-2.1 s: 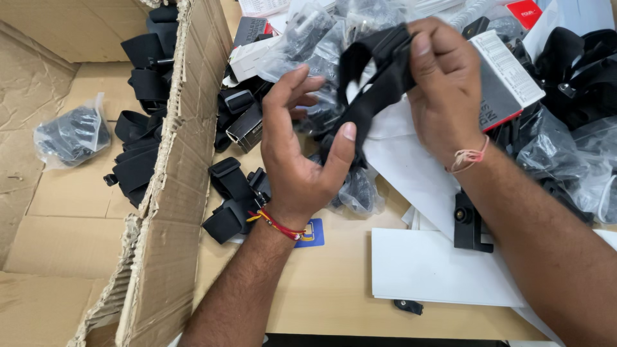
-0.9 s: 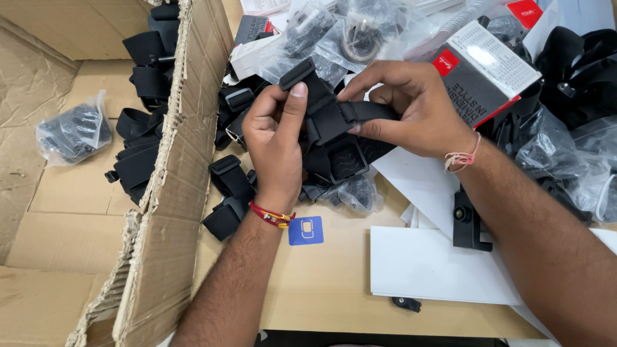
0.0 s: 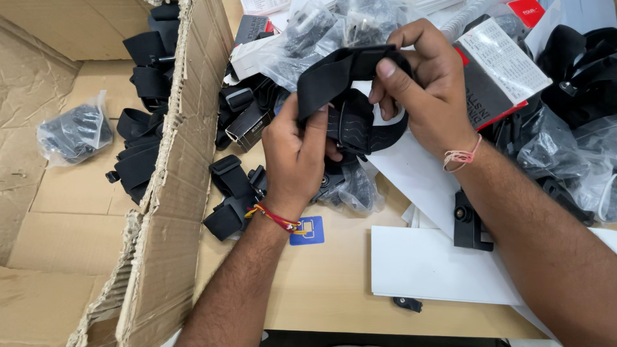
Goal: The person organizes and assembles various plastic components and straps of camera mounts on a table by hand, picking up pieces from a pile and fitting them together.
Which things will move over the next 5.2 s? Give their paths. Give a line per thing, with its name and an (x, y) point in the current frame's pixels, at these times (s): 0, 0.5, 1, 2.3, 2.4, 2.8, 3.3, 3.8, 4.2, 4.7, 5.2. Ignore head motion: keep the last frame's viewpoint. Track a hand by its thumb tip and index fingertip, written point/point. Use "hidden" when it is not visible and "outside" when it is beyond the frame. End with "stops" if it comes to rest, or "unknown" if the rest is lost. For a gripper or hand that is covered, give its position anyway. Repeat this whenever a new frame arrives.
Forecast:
black elastic camera head strap: (349, 96) (329, 111) (324, 108) (323, 97) (322, 97) (322, 99) (326, 92) (346, 103) (343, 106) (330, 101) (324, 97)
left hand: (324, 102)/(330, 103) (291, 101)/(308, 89) (271, 97)/(290, 89) (307, 107)/(290, 76) (305, 104)/(289, 76) (308, 105)/(284, 78) (315, 109)/(285, 68) (337, 123)/(313, 86) (334, 117)/(310, 91) (322, 107)/(301, 93) (323, 112)/(297, 85)
right hand: (385, 66)/(389, 55) (353, 113)/(359, 93) (355, 105)/(360, 89) (354, 121)/(338, 100) (339, 129)/(333, 99) (337, 130)/(338, 108) (365, 90)/(384, 80) (367, 85)/(377, 37) (369, 93)/(396, 66) (355, 127)/(355, 110) (336, 137)/(340, 108)

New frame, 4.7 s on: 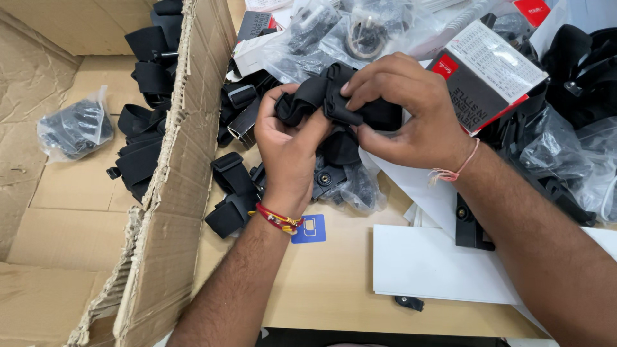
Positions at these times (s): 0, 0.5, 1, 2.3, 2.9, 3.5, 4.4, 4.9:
black elastic camera head strap: (335, 98) (330, 95) (328, 89) (343, 111) (351, 114) (381, 102) (374, 116) (382, 103)
left hand: (328, 105)/(306, 90) (329, 110)/(303, 82) (317, 108)/(288, 69) (326, 124)/(301, 72) (289, 113)/(288, 63) (320, 97)/(341, 104) (326, 103)/(306, 92) (353, 135)/(346, 84)
right hand: (360, 125)/(360, 108) (341, 135)/(346, 106) (366, 99)/(370, 49) (355, 117)/(361, 98) (363, 119)/(363, 101) (399, 89)/(385, 93) (387, 115)/(380, 109) (404, 87)/(387, 96)

